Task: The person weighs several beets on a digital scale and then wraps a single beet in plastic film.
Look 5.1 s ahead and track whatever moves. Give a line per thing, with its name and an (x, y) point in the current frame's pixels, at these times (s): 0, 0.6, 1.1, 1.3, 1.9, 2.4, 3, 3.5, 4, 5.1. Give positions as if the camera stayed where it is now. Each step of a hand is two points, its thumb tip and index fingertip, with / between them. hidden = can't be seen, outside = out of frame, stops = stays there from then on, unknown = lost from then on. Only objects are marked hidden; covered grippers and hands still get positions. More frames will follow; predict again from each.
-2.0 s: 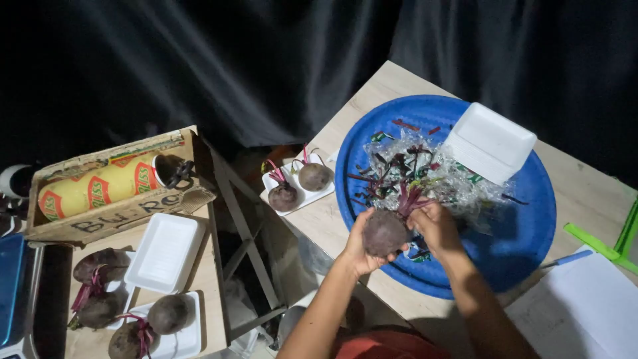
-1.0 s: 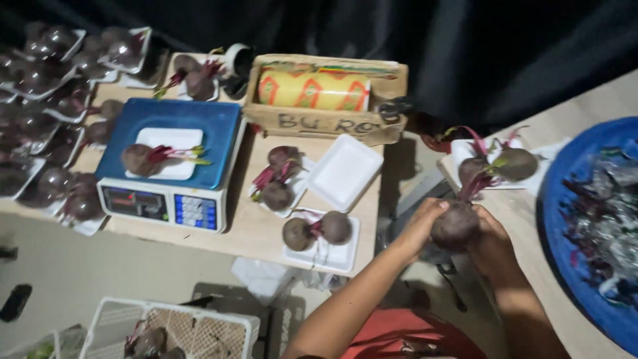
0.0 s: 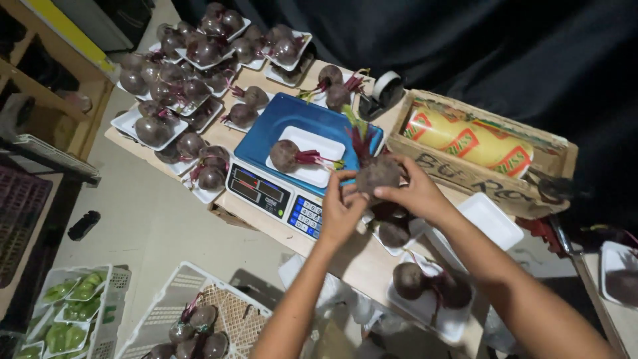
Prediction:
large dark beet with stems: (379, 176) (321, 133) (316, 143) (319, 143) (319, 143) (319, 143) (318, 143) (309, 148) (378, 143) outside
brown beet with long green-tipped stems: (285, 156) (288, 152) (288, 152) (285, 156) (285, 156) (285, 156) (287, 157) (274, 159) (342, 133) outside
white foam tray: (308, 157) (308, 157) (308, 157) (308, 157) (308, 157) (308, 157) (308, 157) (301, 168) (360, 164) outside
left hand: (365, 195)/(356, 173) (298, 156)/(293, 142) (297, 156)/(286, 142) (268, 150)/(252, 139) (160, 265)/(149, 263) (187, 237)/(174, 236) (280, 146)/(258, 156) (274, 150)/(259, 151) (329, 130)/(305, 118) outside
right hand: (369, 193)/(383, 158) (317, 154)/(325, 120) (319, 158)/(319, 128) (338, 145)/(335, 113) (448, 169)/(443, 160) (427, 174)/(423, 159) (331, 137)/(346, 134) (311, 149)/(319, 136) (381, 153)/(389, 140) outside

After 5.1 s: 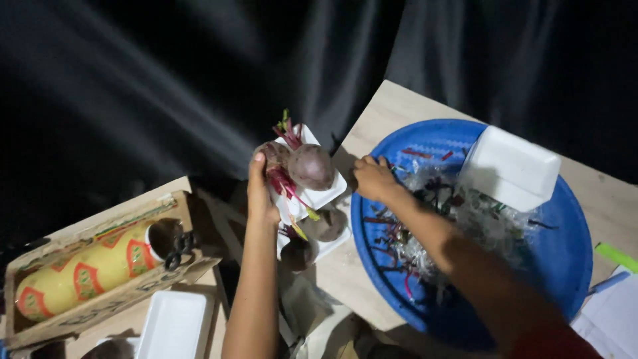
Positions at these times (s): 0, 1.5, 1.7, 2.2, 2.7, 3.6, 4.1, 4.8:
large dark beet with stems: (311, 167) (392, 158) (393, 158) (395, 154) (395, 154) hidden hidden hidden
brown beet with long green-tipped stems: (271, 160) (389, 127) (389, 126) (374, 130) hidden hidden hidden hidden
white foam tray: (302, 186) (399, 143) (396, 143) (386, 145) (386, 145) hidden hidden hidden
white foam tray: (173, 326) (173, 326) (173, 326) (173, 326) (173, 326) (192, 309) (169, 323) outside
large round blue tray: (471, 234) (511, 229) (511, 229) (511, 229) (511, 229) hidden hidden hidden
left hand: (263, 143)/(269, 150) (395, 123)/(379, 116) (388, 120)/(375, 117) (358, 187)/(350, 170) (243, 348)/(243, 344) outside outside outside
right hand: (351, 182)/(352, 175) (396, 170)/(406, 170) (400, 172)/(408, 170) (359, 189)/(358, 179) (247, 280)/(237, 276) (214, 269)/(217, 259) (194, 278)/(195, 274) outside/(32, 354)

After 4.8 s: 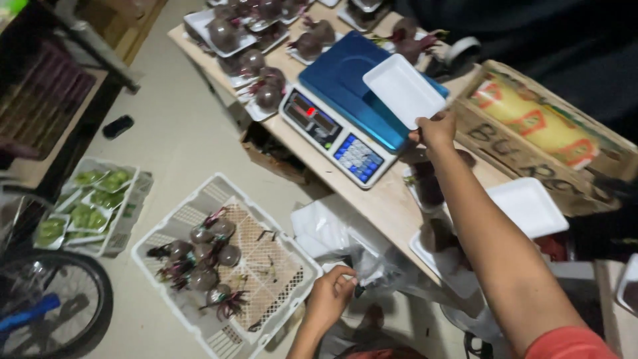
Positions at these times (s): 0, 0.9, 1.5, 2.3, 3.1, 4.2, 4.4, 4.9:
white foam tray: (403, 92) (382, 85) stops
beet with long purple stems: (229, 255) (229, 255) (260, 270) (305, 292) (378, 152) (403, 78) stops
small wrapped beet with dark stems: (222, 228) (222, 228) (222, 228) hidden (246, 178) (371, 74) (366, 70) (366, 72)
left hand: (354, 282)/(356, 280) (242, 275)/(239, 276) (232, 249)/(231, 253) (243, 248)/(234, 249) (258, 189)/(237, 166) (358, 93)/(387, 67) (359, 99)/(380, 57) (350, 261)/(348, 236)
right hand: (420, 120)/(433, 115) (326, 196)/(324, 187) (285, 244)/(279, 240) (289, 271)/(290, 268) (367, 166)/(377, 136) (397, 69)/(406, 59) (405, 59)/(412, 57) (441, 95)/(438, 86)

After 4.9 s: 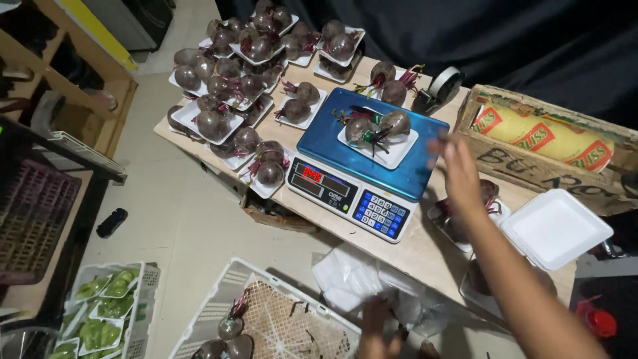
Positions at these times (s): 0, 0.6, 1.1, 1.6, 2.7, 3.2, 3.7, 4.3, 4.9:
beet with long purple stems: (395, 126) (395, 126) (395, 126) (390, 128) outside outside outside outside outside
small wrapped beet with dark stems: (359, 131) (359, 131) (359, 131) (359, 131) outside outside outside outside outside
left hand: (399, 329)/(389, 301) (357, 302)/(350, 280) (343, 155)/(330, 141) (363, 151)/(360, 115) outside outside outside outside outside
right hand: (447, 148)/(439, 137) (425, 225)/(417, 219) (416, 145)/(430, 138) (385, 147)/(389, 114) outside outside outside outside outside

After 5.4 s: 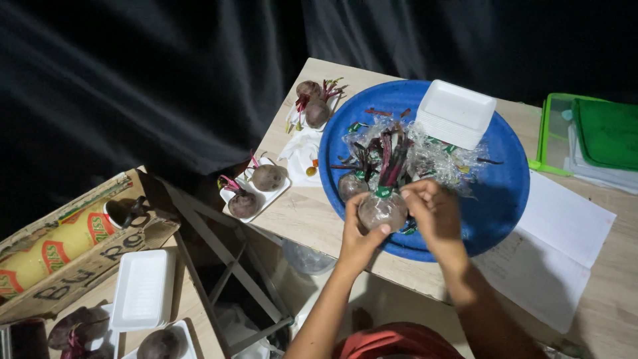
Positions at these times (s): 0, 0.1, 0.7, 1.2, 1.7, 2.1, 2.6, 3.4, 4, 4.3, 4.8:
beet with long purple stems: (382, 211) (385, 214) (390, 225) (385, 211) (362, 201) (344, 195) (365, 210) (363, 180) (347, 161) (350, 167) (339, 162)
left hand: (390, 227)/(367, 194) (380, 223)/(376, 197) (364, 207)/(399, 209) (382, 220)/(374, 184) (344, 205)/(356, 179) (343, 207)/(337, 170) (342, 203)/(364, 179) (352, 172)/(364, 154) (324, 154)/(340, 141) (330, 160)/(348, 145) (318, 145)/(345, 152)
right hand: (401, 193)/(400, 189) (411, 188)/(406, 188) (412, 201)/(412, 196) (399, 197)/(405, 193) (381, 184)/(379, 181) (367, 185)/(373, 190) (390, 177)/(395, 182) (415, 200)/(422, 198) (374, 156)/(382, 160) (374, 149)/(376, 153) (405, 148)/(399, 155)

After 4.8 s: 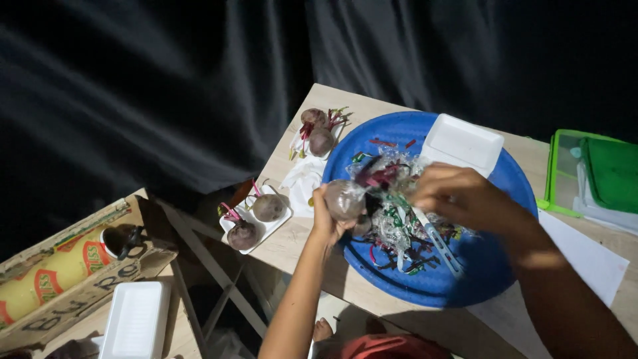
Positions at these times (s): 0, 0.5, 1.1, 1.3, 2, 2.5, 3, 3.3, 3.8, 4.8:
beet with long purple stems: (344, 199) (354, 202) (359, 190) (362, 175) (381, 196) (380, 203) (354, 212) (370, 219) (355, 220) (396, 215)
knife with light blue handle: (437, 240) (437, 240) (437, 240) (437, 240) (437, 240) (437, 240) (437, 240) (437, 240) (437, 240) (485, 233)
piece of clear plastic film: (350, 197) (362, 199) (375, 207) (376, 203) (393, 205) (401, 218) (413, 195) (414, 202) (414, 202) hidden
left hand: (323, 182)/(350, 188) (328, 190)/(353, 188) (354, 178)/(343, 169) (345, 168)/(357, 163) (372, 191)/(373, 181) (372, 201)/(366, 191) (344, 202)/(358, 192) (357, 212)/(365, 201) (340, 194)/(363, 197) (404, 223)/(389, 188)
right hand: (415, 203)/(408, 209) (401, 205)/(396, 209) (380, 228)/(379, 235) (385, 253)/(385, 256) (417, 182)/(419, 186) (413, 192)/(414, 200) (428, 200)/(430, 189) (421, 205)/(422, 194) (418, 214)/(414, 189) (473, 222)/(453, 205)

